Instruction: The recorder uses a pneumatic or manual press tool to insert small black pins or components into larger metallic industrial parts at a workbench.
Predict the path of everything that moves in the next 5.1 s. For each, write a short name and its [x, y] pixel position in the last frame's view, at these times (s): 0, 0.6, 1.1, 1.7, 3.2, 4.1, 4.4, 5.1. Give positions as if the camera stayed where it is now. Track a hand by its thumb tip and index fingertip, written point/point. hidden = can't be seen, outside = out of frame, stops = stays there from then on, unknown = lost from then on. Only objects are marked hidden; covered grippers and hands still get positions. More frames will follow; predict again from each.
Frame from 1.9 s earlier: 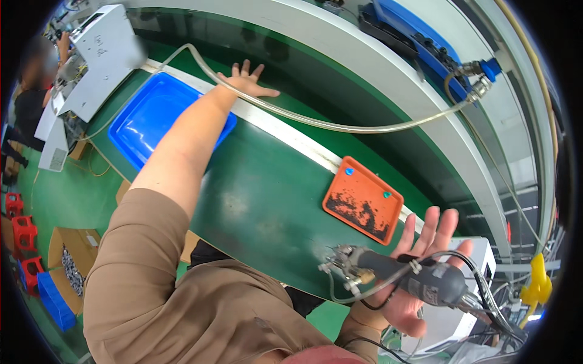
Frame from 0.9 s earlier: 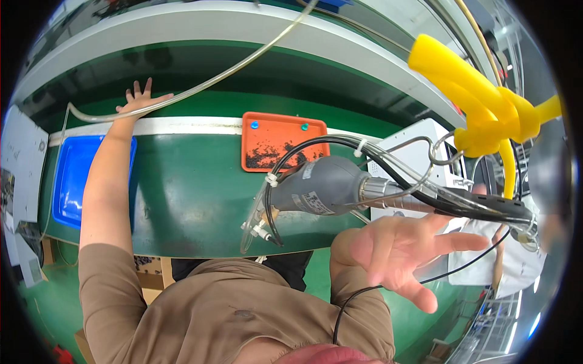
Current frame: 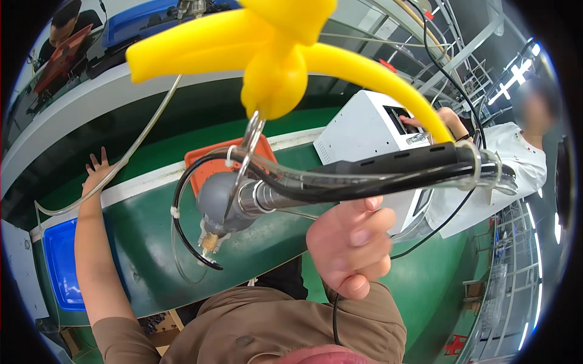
grey pneumatic screwdriver: [228, 205] [236, 202] [215, 203] [242, 216] [240, 214] [265, 219] [255, 223] [221, 214]
left hand: [128, 163]/[109, 149] [130, 163]/[108, 148] [135, 162]/[112, 147] [101, 166]/[84, 157] [218, 238]/[220, 232] [229, 244]/[232, 236] [226, 242]/[229, 229] [219, 240]/[217, 235]
right hand: [363, 289]/[348, 267] [378, 302]/[351, 275] [365, 282]/[350, 248] [232, 254]/[222, 183] [268, 226]/[251, 190] [312, 256]/[284, 220] [300, 254]/[269, 220] [246, 224]/[226, 200]

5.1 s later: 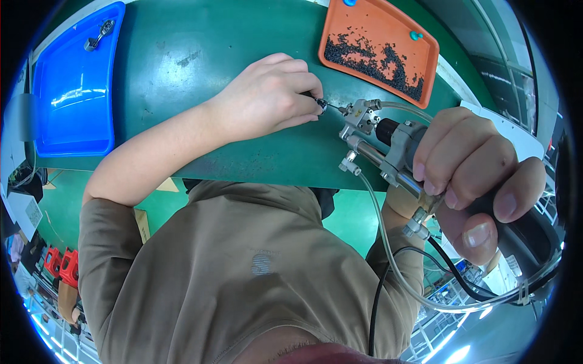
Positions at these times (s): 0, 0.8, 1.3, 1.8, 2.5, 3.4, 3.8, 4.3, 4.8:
grey pneumatic screwdriver: [433, 166] [440, 158] [450, 196] [420, 177] [413, 158] [478, 234] [480, 239] [493, 217] [477, 216]
small round metal part: [318, 104] [322, 104] [321, 104] [323, 106] [324, 102] [151, 14] [91, 34] stops
left hand: [307, 117]/[310, 109] [310, 118]/[307, 111] [305, 114]/[313, 107] [308, 115]/[317, 107] [310, 110]/[315, 102] [141, 32]/[142, 22] [90, 40]/[80, 25] [318, 101]/[338, 83] [363, 144]/[374, 132]
right hand: [464, 242]/[502, 215] [437, 196]/[480, 176] [479, 266]/[517, 246] [458, 257]/[500, 233] [451, 244]/[493, 219] [481, 272]/[513, 260] [470, 270]/[514, 261] unknown

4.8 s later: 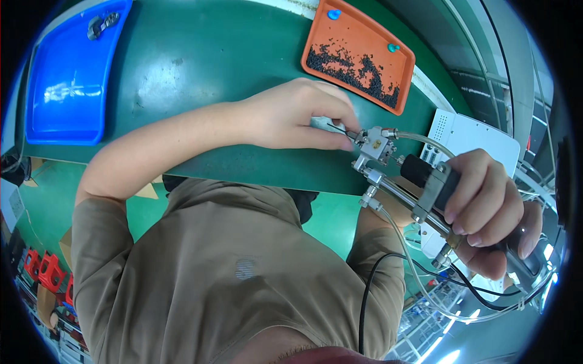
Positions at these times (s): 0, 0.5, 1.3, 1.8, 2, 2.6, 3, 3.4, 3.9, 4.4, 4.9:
grey pneumatic screwdriver: [451, 196] [481, 192] [479, 184] [471, 185] [461, 183] [453, 194] [465, 215] [456, 202] [454, 193] [469, 212] [470, 207]
small round metal part: [96, 25] [96, 25] [96, 25] [96, 25] [96, 25] [96, 25] [96, 25] [96, 25] [96, 25] [97, 25] [84, 34]
left hand: [339, 143]/[349, 132] [360, 135]/[376, 110] [312, 114]/[321, 116] [336, 125]/[358, 101] [335, 124]/[355, 107] [333, 133]/[349, 125] [336, 136]/[355, 127] [323, 113]/[355, 86] [241, 38]/outside [111, 28]/[105, 6] [97, 33]/[99, 18]
right hand: [491, 284]/[518, 255] [534, 273]/[539, 243] [524, 273]/[549, 219] [516, 276]/[537, 227] [514, 280]/[535, 231] [486, 263]/[525, 217] [482, 261]/[503, 203] [480, 271]/[506, 219] [494, 268]/[508, 220] [476, 267]/[505, 209] [477, 252]/[504, 200]

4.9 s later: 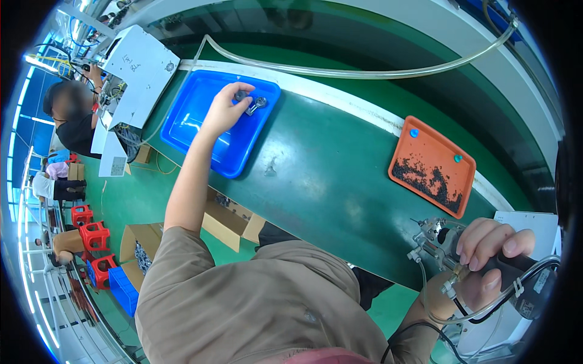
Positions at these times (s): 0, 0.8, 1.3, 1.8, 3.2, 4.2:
grey pneumatic screwdriver: [474, 253] [472, 250] [475, 252] [458, 265] [463, 257] [488, 236]
small round metal part: [240, 95] [256, 103] [256, 99] stops
small round metal part: [250, 110] [256, 107] [260, 106] [250, 133] stops
left hand: [251, 100]/[253, 89] [253, 110]/[263, 102] [255, 109]/[265, 103] [259, 60]/[259, 49] [214, 41]/[211, 36] [365, 213]/[372, 195]
right hand: [480, 285]/[507, 247] [478, 283]/[503, 246] [471, 277]/[498, 245] [463, 308]/[488, 266] [448, 316]/[478, 275] [500, 284]/[517, 224]

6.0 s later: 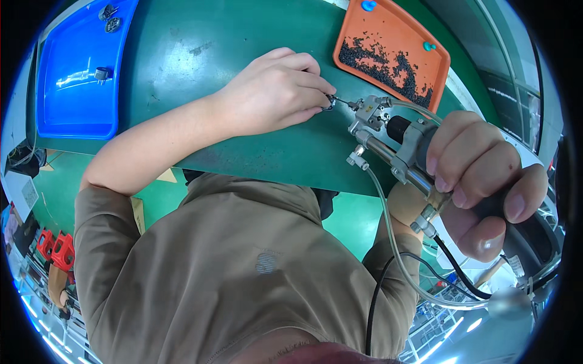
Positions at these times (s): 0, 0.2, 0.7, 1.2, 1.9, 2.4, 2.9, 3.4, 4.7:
grey pneumatic screwdriver: [442, 159] [440, 160] [439, 143] [468, 193] [435, 201] [434, 207] [427, 202] [423, 179] [466, 243]
right hand: [480, 250]/[509, 216] [479, 256]/[507, 223] [491, 199]/[508, 164] [500, 298]/[530, 256] [458, 326]/[491, 288] [461, 324]/[491, 288] [445, 334]/[481, 295] [458, 301]/[492, 255] [473, 302]/[500, 268]

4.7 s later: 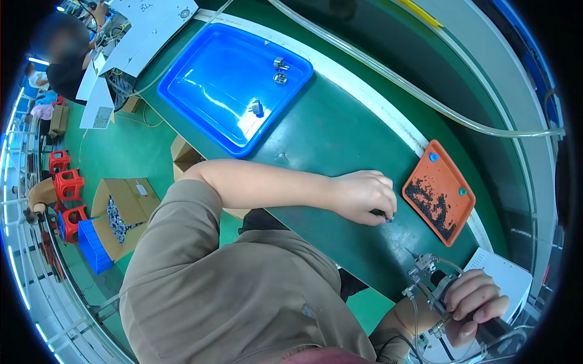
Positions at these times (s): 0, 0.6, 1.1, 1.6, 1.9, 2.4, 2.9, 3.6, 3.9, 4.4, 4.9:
grey pneumatic screwdriver: [455, 296] [464, 287] [466, 279] [467, 259] [459, 271] [452, 261] [446, 251] [442, 249] [442, 240] [454, 265] [446, 261]
small round metal part: [383, 214] [255, 82] [255, 71] stops
left hand: [378, 223]/[384, 220] [249, 87]/[249, 78] [260, 2]/outside [293, 6]/outside [367, 206]/[370, 190] [372, 223]/[383, 212] [374, 219]/[380, 215] stops
right hand: [460, 333]/[479, 314] [463, 326]/[487, 303] [455, 322]/[479, 299] [485, 317]/[498, 284] [476, 331]/[490, 298] [463, 317]/[480, 280] [464, 310]/[477, 272] [461, 307]/[472, 267] [465, 272]/[473, 252] [475, 318]/[488, 285] [471, 315]/[481, 281]

